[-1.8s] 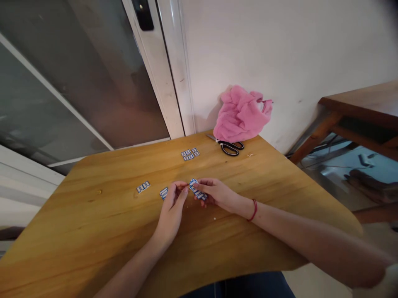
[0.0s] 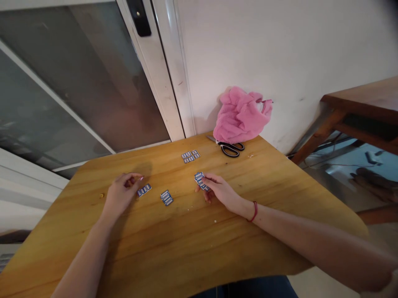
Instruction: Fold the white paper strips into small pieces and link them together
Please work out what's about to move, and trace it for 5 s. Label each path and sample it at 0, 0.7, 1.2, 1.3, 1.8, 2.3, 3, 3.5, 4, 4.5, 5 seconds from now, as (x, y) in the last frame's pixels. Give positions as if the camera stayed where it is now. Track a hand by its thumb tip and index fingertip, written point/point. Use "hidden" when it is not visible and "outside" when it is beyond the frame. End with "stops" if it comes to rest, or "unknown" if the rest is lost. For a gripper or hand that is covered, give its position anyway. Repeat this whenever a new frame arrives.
bunch of blue-and-white paper strips: (201, 181) (198, 184) (200, 182) (201, 184) (201, 185) (196, 189) (200, 180) (203, 183) stops
small blue-and-white paper strip: hidden (187, 188) (146, 179) (145, 183) hidden hidden hidden hidden hidden hidden hidden
small blue-and-white paper strip: hidden hidden hidden hidden hidden hidden (170, 181) (144, 188) (142, 189) (138, 185) (138, 182)
left hand: (145, 179)/(145, 178) (184, 188)/(182, 187) (149, 175)/(151, 172) (147, 179)/(147, 176) (158, 180)/(157, 177) (191, 192)/(190, 190) (166, 181)/(166, 179) (145, 183)/(140, 185) (148, 191)/(143, 187) (144, 187)/(140, 186) (143, 184)/(142, 183)
right hand: (201, 178)/(199, 183) (194, 189)/(197, 190) (200, 179)/(201, 186) (200, 179)/(201, 186) (201, 180)/(198, 184) (194, 188)/(194, 186) (196, 182)/(200, 185) (200, 177)/(202, 186) stops

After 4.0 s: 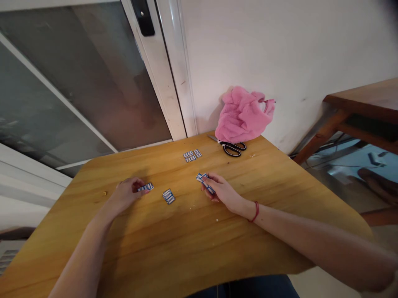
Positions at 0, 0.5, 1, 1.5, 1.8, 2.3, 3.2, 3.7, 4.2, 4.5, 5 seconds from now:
bunch of blue-and-white paper strips: (205, 182) (205, 183) (205, 183) (205, 183) (205, 183) (205, 183) (204, 183) (205, 184) (198, 191) (198, 192) (195, 191)
small blue-and-white paper strip: (144, 188) (140, 183) (140, 181) (139, 180) (139, 181) (136, 180) (135, 177) hidden hidden hidden hidden
left hand: (150, 189)/(145, 186) (146, 185)/(142, 184) (145, 182)/(144, 182) (145, 181)/(144, 180) (144, 181)/(144, 182) (142, 180)/(141, 180) (138, 177)/(140, 177) (144, 179)/(142, 172) (188, 189)/(189, 185) (188, 190)/(189, 186) (187, 188)/(184, 189)
right hand: (202, 176)/(204, 185) (201, 177)/(204, 185) (202, 178)/(204, 186) (201, 179)/(204, 186) (201, 179)/(203, 186) (201, 179)/(203, 186) (201, 179)/(203, 187) (202, 176)/(202, 184) (196, 187)/(193, 186) (196, 190)/(193, 186) (196, 188)/(193, 189)

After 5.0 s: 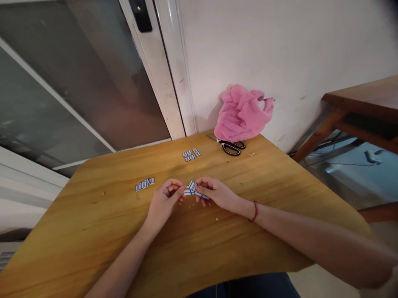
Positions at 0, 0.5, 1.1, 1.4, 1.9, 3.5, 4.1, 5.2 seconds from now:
bunch of blue-and-white paper strips: (195, 190) (197, 193) (197, 192) (197, 193) (196, 192) (196, 192) (198, 208) (201, 210)
small blue-and-white paper strip: (145, 185) (145, 185) (145, 185) hidden hidden (144, 184) (143, 181) (195, 189)
left hand: (187, 187)/(184, 188) (164, 178)/(165, 179) (170, 193)/(166, 193) (169, 189)/(166, 185) (153, 178)/(151, 180) (150, 184)/(145, 182) (150, 180)/(148, 181) (193, 193)/(196, 188)
right hand: (195, 187)/(193, 189) (198, 184)/(197, 188) (197, 183)/(197, 188) (196, 183)/(196, 188) (197, 183)/(197, 188) (197, 184)/(196, 189) (197, 202)/(198, 202) (201, 191)/(197, 187)

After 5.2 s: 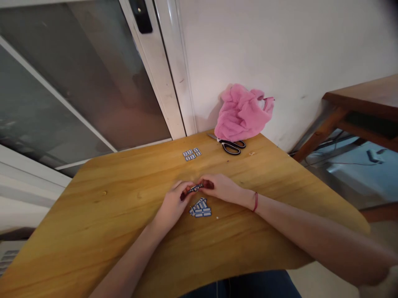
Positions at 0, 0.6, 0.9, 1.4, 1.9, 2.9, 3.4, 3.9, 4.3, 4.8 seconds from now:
blue-and-white striped paper sheet: (175, 198) (175, 198) (175, 198) (175, 198) (175, 198) (175, 198) (175, 198) (175, 198) (174, 198) (177, 189)
small blue-and-white paper strip: (196, 188) (195, 188) (195, 189) (195, 188) (195, 190) (197, 163) (194, 163) stops
left hand: (194, 191)/(196, 187) (193, 191)/(195, 188) (193, 191)/(195, 189) (191, 191)/(193, 189) (191, 191)/(194, 192) (163, 179)/(169, 177) (166, 180)/(172, 178) (168, 180)/(172, 178) (174, 198)/(172, 193) (178, 187)/(177, 187)
right hand: (202, 190)/(197, 186) (201, 190)/(198, 188) (201, 190)/(198, 188) (202, 189)/(198, 188) (201, 189)/(198, 189) (197, 162)/(197, 161) (196, 161)/(194, 163) (195, 159)/(194, 154) (197, 204)/(195, 192) (197, 213)/(201, 205)

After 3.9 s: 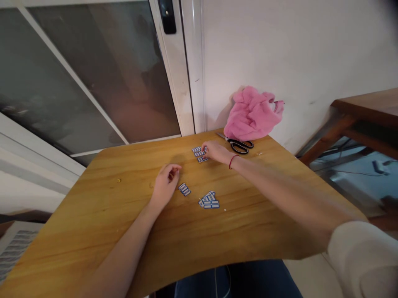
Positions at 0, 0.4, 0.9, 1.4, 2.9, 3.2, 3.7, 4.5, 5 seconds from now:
bunch of blue-and-white paper strips: (209, 200) (209, 200) (207, 200) (206, 192) (210, 186) stops
blue-and-white striped paper sheet: (185, 190) (184, 189) (189, 180) (195, 180) (193, 178) (195, 179) (199, 180) (203, 180) (197, 178)
left hand: (179, 172)/(183, 171) (183, 189)/(182, 185) (189, 179)/(187, 179) (197, 180)/(194, 176) (195, 177)/(191, 176) (197, 178)/(192, 177) (202, 181)/(197, 179) (206, 183)/(206, 183) (201, 180)/(197, 180)
right hand: (204, 156)/(202, 151) (206, 195)/(205, 186) (206, 204)/(210, 197) (209, 188)/(207, 185) (217, 179)/(212, 181) (216, 181)/(212, 181) (211, 181)/(211, 180) (210, 183)/(209, 180) (213, 179)/(210, 177)

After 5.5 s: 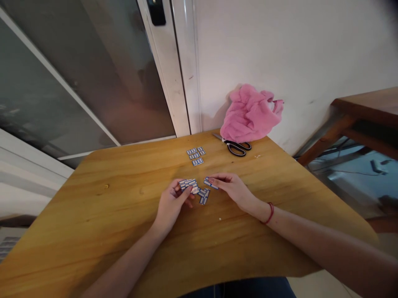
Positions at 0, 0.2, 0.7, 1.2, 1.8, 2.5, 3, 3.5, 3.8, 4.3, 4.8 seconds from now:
bunch of blue-and-white paper strips: (206, 192) (204, 193) (201, 192) (204, 196) (211, 198) (213, 198) (208, 191) (202, 177) (202, 185) (204, 196) (205, 198)
left hand: (194, 186)/(190, 184) (188, 183)/(184, 181) (187, 182)/(183, 181) (187, 182)/(183, 181) (187, 182)/(184, 180) (189, 182)/(183, 178) (191, 184)/(187, 181) (195, 186)/(192, 182) (196, 187)/(193, 181) (198, 190)/(195, 187) (198, 189)/(195, 186)
right hand: (209, 180)/(204, 180) (209, 181)/(205, 180) (196, 198)/(199, 191) (202, 197)/(201, 192) (211, 201)/(210, 198) (215, 196)/(212, 192) (210, 190)/(213, 188) (204, 181)/(208, 182) (202, 186)/(207, 186) (201, 192)/(206, 191) (203, 193)/(206, 192)

